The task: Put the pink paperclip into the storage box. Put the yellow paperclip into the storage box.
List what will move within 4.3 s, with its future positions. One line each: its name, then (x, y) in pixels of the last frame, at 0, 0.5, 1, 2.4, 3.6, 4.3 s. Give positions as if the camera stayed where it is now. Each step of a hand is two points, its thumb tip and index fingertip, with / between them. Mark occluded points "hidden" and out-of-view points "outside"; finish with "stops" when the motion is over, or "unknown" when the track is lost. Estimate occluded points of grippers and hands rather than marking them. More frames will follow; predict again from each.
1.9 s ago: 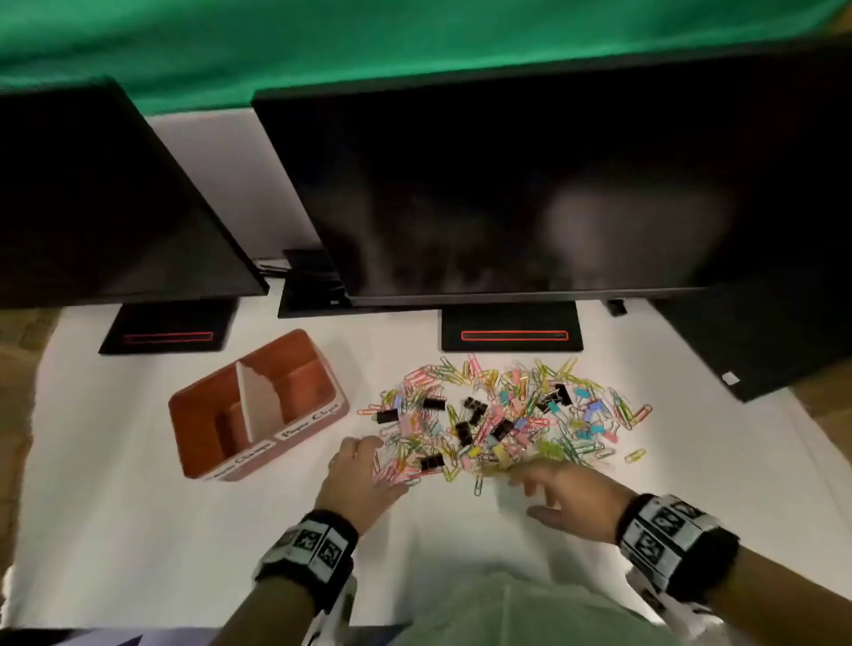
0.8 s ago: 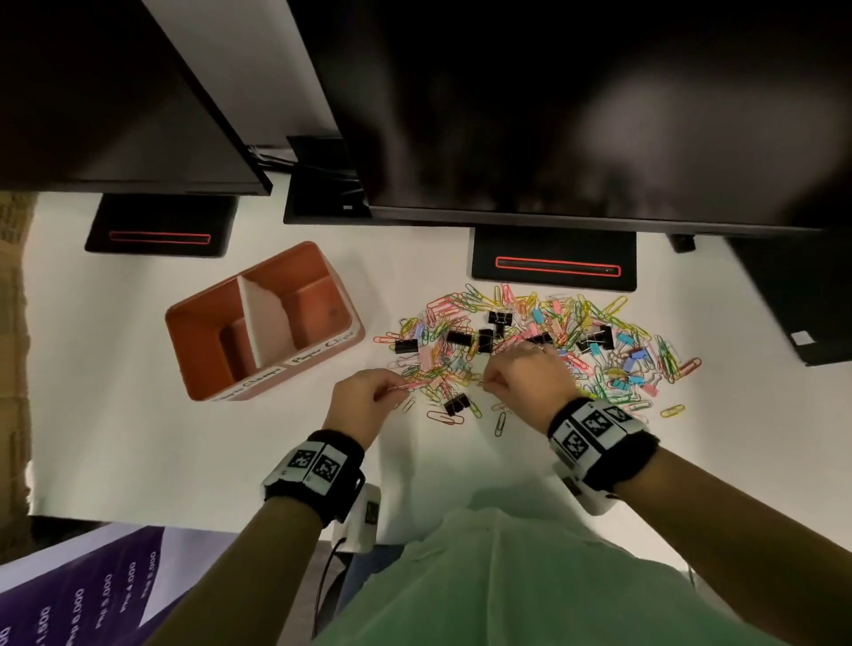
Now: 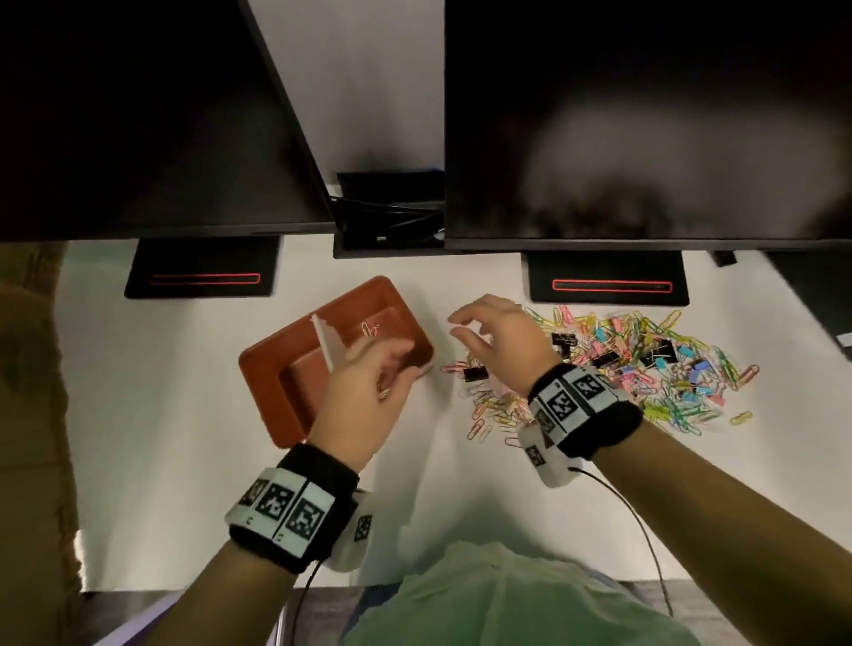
left hand: (413, 367)/(415, 342) (471, 377)/(466, 332) (480, 403)/(466, 364) (403, 360)/(387, 333) (498, 431)/(504, 408) (492, 420)/(485, 420)
right hand: (454, 331)/(449, 320) (503, 338)/(496, 314) (526, 358)/(523, 351) (429, 317)/(425, 305) (515, 358)/(511, 352) (533, 347)/(528, 340)

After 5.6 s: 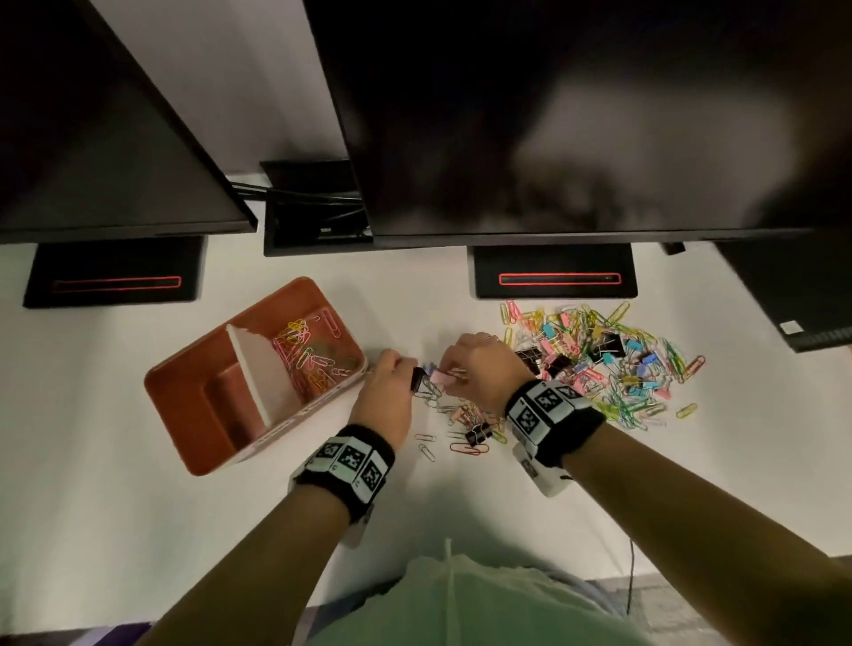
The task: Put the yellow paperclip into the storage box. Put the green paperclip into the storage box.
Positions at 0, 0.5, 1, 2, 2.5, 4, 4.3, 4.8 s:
black binder clip: (418, 378) (425, 337) stops
pink binder clip: (442, 380) (443, 380) (456, 372) (447, 350) stops
black binder clip: (478, 433) (478, 433) (478, 433) (478, 433) (478, 433) (466, 377) (469, 351) (469, 351)
left hand: (403, 387)/(416, 362) (422, 403)/(408, 357) (430, 390)/(431, 381) (434, 394)/(443, 378) (425, 400)/(427, 392) (389, 448)/(384, 445) (441, 438)/(435, 435) (450, 414)/(450, 412)
right hand: (438, 383)/(443, 374) (461, 396)/(457, 354) (465, 374)/(464, 365) (482, 358)/(486, 349) (463, 359)/(466, 347) (469, 386)/(470, 376) (483, 442)/(477, 419) (498, 439)/(488, 392)

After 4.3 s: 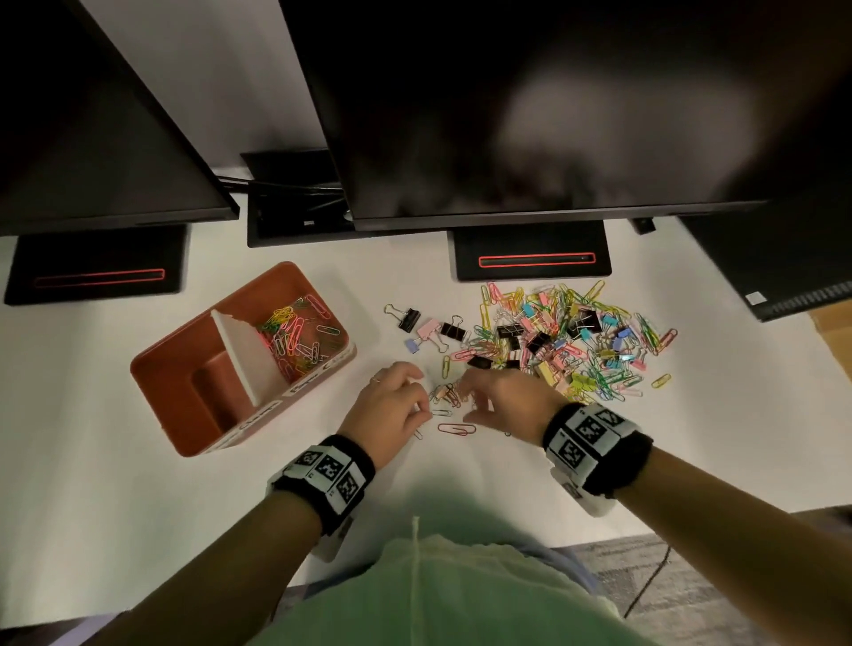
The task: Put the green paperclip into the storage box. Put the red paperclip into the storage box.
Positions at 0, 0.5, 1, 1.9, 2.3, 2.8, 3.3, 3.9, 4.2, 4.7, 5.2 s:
large red paperclip: (457, 429) (457, 429) (457, 429) (457, 429) (461, 428) (423, 387) hidden hidden hidden hidden hidden
left hand: (427, 414)/(420, 412) (434, 391)/(434, 390) (419, 443)/(413, 442) (431, 400)/(434, 392) (461, 424)/(462, 419) (412, 386)/(415, 382) (278, 339)/(288, 311) (460, 398)/(442, 360) (435, 382)/(438, 367) (431, 383)/(436, 382) (468, 358)/(470, 335)
right hand: (467, 416)/(461, 395) (482, 414)/(471, 369) (453, 406)/(449, 387) (487, 411)/(480, 412) (488, 409)/(475, 408) (458, 385)/(450, 386) (310, 336)/(305, 312) (489, 355)/(487, 322) (482, 352)/(472, 325) (485, 339)/(483, 334) (498, 338)/(497, 338)

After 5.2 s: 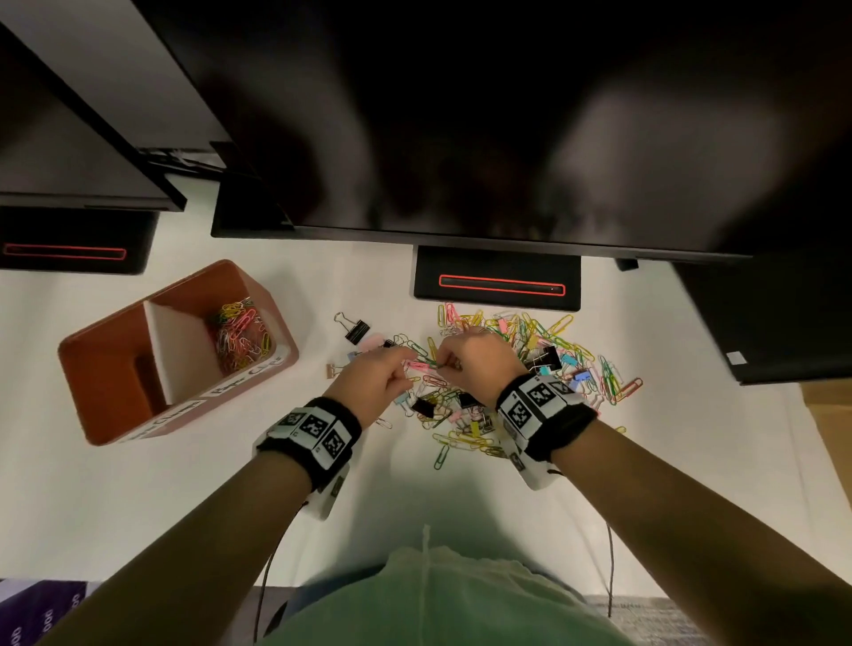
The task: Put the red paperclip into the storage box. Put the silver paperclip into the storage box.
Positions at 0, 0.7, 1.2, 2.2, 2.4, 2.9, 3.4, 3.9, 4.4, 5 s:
left hand: (408, 381)/(415, 357) (417, 367)/(424, 355) (424, 366)/(423, 361) (178, 351)/(178, 318) (263, 417)/(263, 401) (324, 464)/(320, 460) (356, 406)/(361, 398) (381, 415)/(379, 419) (391, 371)/(400, 353) (391, 368)/(395, 369)
right hand: (440, 366)/(440, 365) (462, 347)/(461, 341) (464, 343)/(461, 337) (216, 338)/(221, 323) (350, 374)/(339, 364) (356, 407)/(365, 404) (432, 339)/(426, 321) (421, 354)/(424, 355) (426, 393)/(419, 384) (437, 381)/(428, 377)

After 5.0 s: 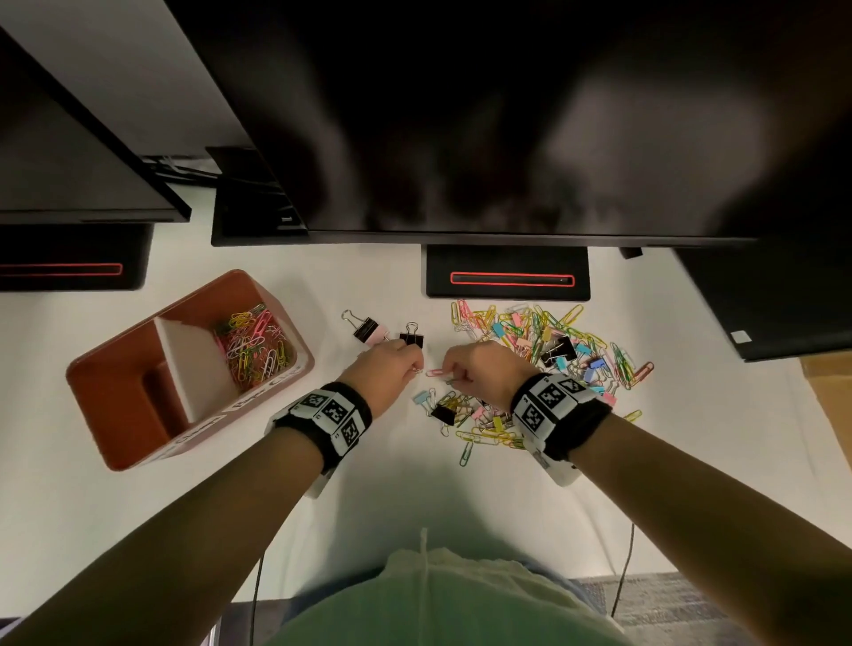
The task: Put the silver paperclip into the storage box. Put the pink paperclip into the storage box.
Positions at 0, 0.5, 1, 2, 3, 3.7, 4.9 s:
left hand: (410, 369)/(413, 369) (449, 331)/(464, 303) (435, 327)/(449, 314) (368, 285)/(370, 286) (405, 358)/(441, 333) (444, 343)/(440, 341) (432, 373)/(433, 363)
right hand: (458, 378)/(447, 375) (475, 338)/(477, 336) (470, 344)/(468, 344) (435, 327)/(435, 325) (481, 362)/(463, 338) (467, 366)/(469, 356) (478, 371)/(467, 366)

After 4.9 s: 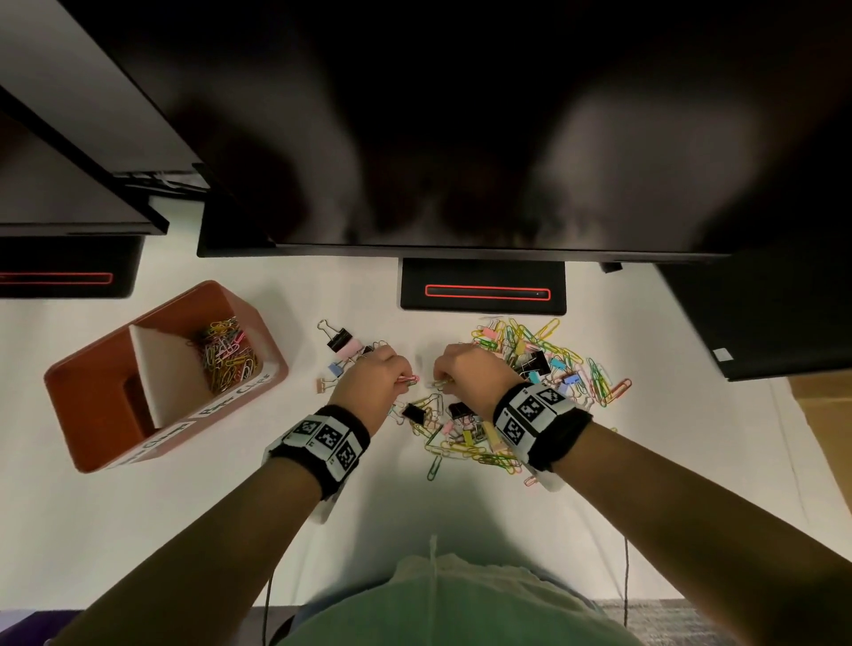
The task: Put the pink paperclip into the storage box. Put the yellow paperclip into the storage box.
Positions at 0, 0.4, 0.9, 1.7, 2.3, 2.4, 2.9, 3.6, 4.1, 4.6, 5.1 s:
black binder clip: (415, 414) (415, 414) (415, 414) (404, 414) (422, 363) (410, 345) (410, 327) stops
small teal binder clip: (392, 411) (392, 411) (392, 411) (392, 411) (392, 411) (392, 411) (385, 419) (366, 394) stops
left hand: (404, 384)/(406, 374) (397, 377)/(402, 373) (242, 332)/(242, 325) (241, 535)/(243, 505) (253, 533)/(249, 528) (264, 507)/(260, 501) (387, 425)/(405, 396) (358, 403)/(354, 396) (398, 408)/(395, 408) (386, 394)/(389, 398) (429, 427)/(421, 397)
right hand: (449, 384)/(439, 378) (446, 377)/(441, 382) (347, 345)/(344, 345) (355, 446)/(361, 401) (386, 394)/(399, 365) (377, 369)/(396, 337) (431, 453)/(427, 407) (457, 382)/(457, 355) (430, 449)/(415, 392) (420, 401)/(424, 400) (471, 392)/(473, 387)

